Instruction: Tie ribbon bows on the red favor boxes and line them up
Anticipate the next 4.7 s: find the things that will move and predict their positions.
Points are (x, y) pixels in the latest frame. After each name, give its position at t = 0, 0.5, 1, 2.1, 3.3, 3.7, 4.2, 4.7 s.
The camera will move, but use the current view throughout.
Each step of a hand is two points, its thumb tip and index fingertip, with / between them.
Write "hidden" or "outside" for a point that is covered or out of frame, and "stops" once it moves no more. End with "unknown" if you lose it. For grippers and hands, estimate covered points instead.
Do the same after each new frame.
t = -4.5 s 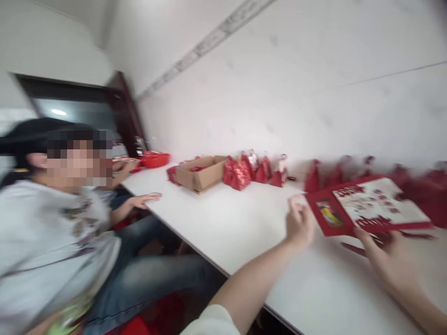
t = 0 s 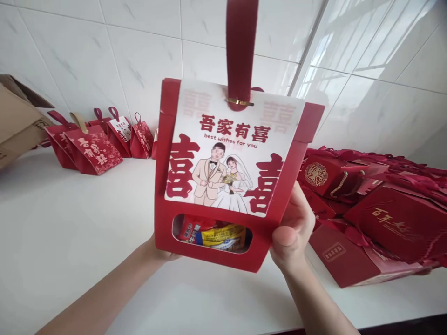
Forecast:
red window favor box with wedding couple card: (227, 177) (226, 174) (226, 172) (226, 191) (204, 209) (205, 209) (209, 202) (274, 186)

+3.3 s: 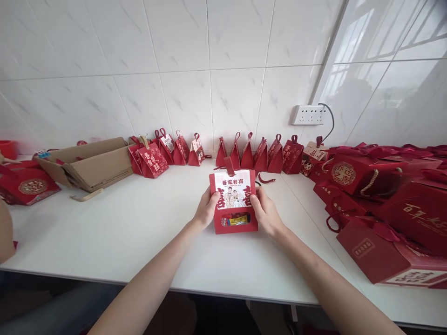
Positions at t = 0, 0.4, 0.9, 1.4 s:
red window favor box with wedding couple card: (234, 201) (235, 201) (237, 196) (294, 182)
right hand: (251, 194)/(247, 195) (250, 194)/(248, 197) (255, 188)/(253, 192) (284, 172)/(263, 178)

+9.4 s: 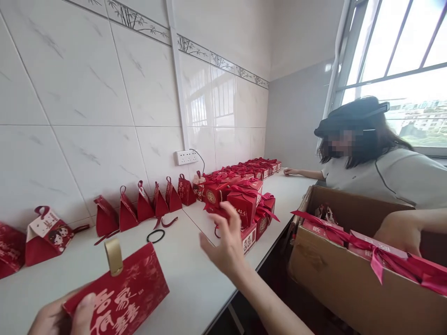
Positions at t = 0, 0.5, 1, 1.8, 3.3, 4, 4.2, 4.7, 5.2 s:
red floral triangular favor box with gold loop: hidden hidden hidden (109, 319) (136, 286) (155, 275) (133, 261) (150, 257) (156, 261)
right hand: (203, 237)/(208, 220) (234, 233)/(250, 211) (259, 212)/(269, 205) (145, 269)/(141, 259) (151, 246)/(151, 241) unknown

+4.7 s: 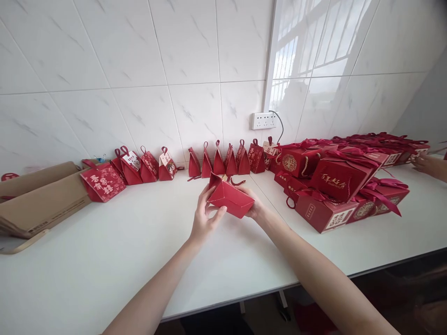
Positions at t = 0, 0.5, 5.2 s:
red floral triangular favor box with gold loop: (229, 197) (240, 200) hidden
left hand: (225, 207)/(214, 187) (234, 227)/(233, 213) (215, 215)/(214, 218)
right hand: (233, 187)/(230, 190) (236, 187)/(230, 187) (379, 187)/(381, 167)

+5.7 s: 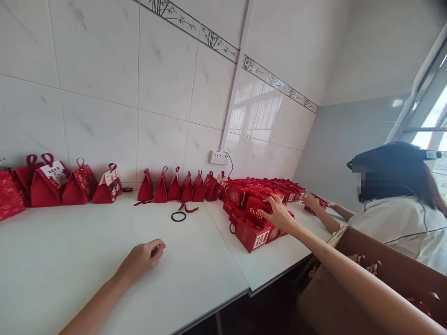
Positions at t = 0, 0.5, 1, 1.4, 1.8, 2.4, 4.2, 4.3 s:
red favor box with ribbon bow and rope handle: (259, 210) (260, 210) (182, 217) (154, 241) (155, 245) (161, 255) (153, 235) (153, 235)
left hand: (162, 249)/(162, 255) (163, 253)/(164, 257) (162, 237)/(160, 222) (126, 223)/(139, 222) (138, 220)/(141, 223) (152, 237)/(158, 221) (157, 231)/(146, 218) (157, 230)/(145, 220)
right hand: (260, 210)/(263, 203) (263, 207)/(268, 195) (180, 234)/(182, 202) (181, 209)/(179, 212) (178, 214)/(173, 225) (171, 232)/(171, 227) (167, 241)/(173, 245) (166, 245)/(175, 249)

